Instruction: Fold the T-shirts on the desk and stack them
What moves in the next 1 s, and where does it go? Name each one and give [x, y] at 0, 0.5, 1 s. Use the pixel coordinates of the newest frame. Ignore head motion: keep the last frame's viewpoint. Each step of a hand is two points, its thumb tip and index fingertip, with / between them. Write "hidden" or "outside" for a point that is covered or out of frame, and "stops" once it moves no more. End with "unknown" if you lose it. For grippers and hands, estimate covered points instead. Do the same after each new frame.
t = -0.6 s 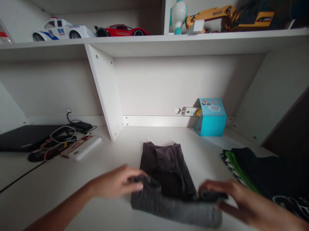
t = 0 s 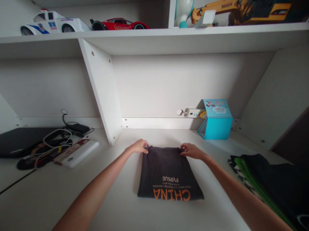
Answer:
dark gray T-shirt with orange lettering: [168, 175] [182, 141] [169, 178]
left hand: [148, 153]/[149, 149] [146, 141]/[152, 135] outside/[205, 216]
right hand: [180, 151]/[181, 150] [216, 152]/[212, 143] [194, 179]/[187, 179]

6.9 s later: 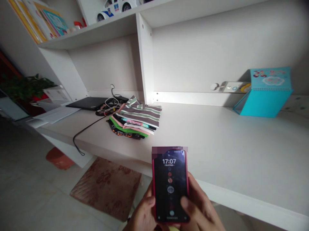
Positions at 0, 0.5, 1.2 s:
right hand: [183, 191]/[177, 167] [194, 188]/[178, 172] [194, 191]/[179, 174]

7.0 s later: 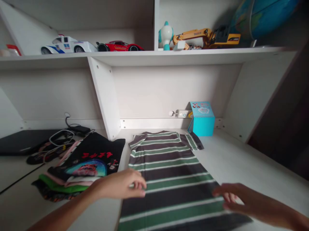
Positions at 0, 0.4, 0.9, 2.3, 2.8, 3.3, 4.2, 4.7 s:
green and gray striped T-shirt: [169, 176] [167, 173] [165, 168] [178, 178] [186, 179] [183, 175] [178, 172] [181, 173]
left hand: [144, 195]/[147, 191] [150, 150]/[146, 144] [151, 145]/[148, 139] [131, 131]/[128, 133] [156, 130]/[157, 131] [148, 138]/[149, 135] [148, 142]/[149, 138] [151, 143]/[151, 137]
right hand: [217, 192]/[210, 189] [189, 163]/[187, 154] unknown

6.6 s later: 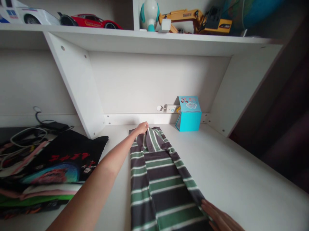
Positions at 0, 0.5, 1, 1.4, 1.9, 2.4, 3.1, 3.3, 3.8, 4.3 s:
green and gray striped T-shirt: [162, 178] [158, 172] [157, 167] [156, 177] [156, 199] [135, 217] [148, 160] [148, 162] [128, 182] [159, 183]
left hand: [147, 126]/[148, 127] [150, 132]/[150, 131] [169, 138]/[165, 130] [161, 144]/[155, 134] outside/[163, 191] [120, 188]/[132, 178] [135, 142]/[134, 139] [135, 142]/[136, 140] [127, 141]/[131, 139] outside/[170, 206]

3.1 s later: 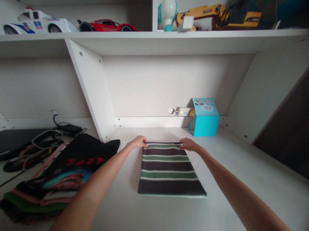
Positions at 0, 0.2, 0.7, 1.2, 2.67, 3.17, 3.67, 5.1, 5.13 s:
green and gray striped T-shirt: [168, 169] [169, 172] hidden [197, 207] hidden hidden outside stops
black T-shirt with colorful round print: [75, 166] [75, 166] [75, 166] [75, 166] [75, 166] [83, 168] [83, 165] [137, 219] [140, 200]
left hand: [148, 146]/[147, 143] [149, 147]/[149, 145] [144, 146]/[148, 145] outside/[199, 228] outside/[285, 207] [92, 152]/[94, 145] [89, 136]/[85, 137] [107, 131]/[104, 132] [110, 121]/[107, 122]
right hand: [178, 143]/[178, 142] [178, 144]/[179, 144] [219, 208]/[209, 196] [200, 183]/[192, 174] unknown

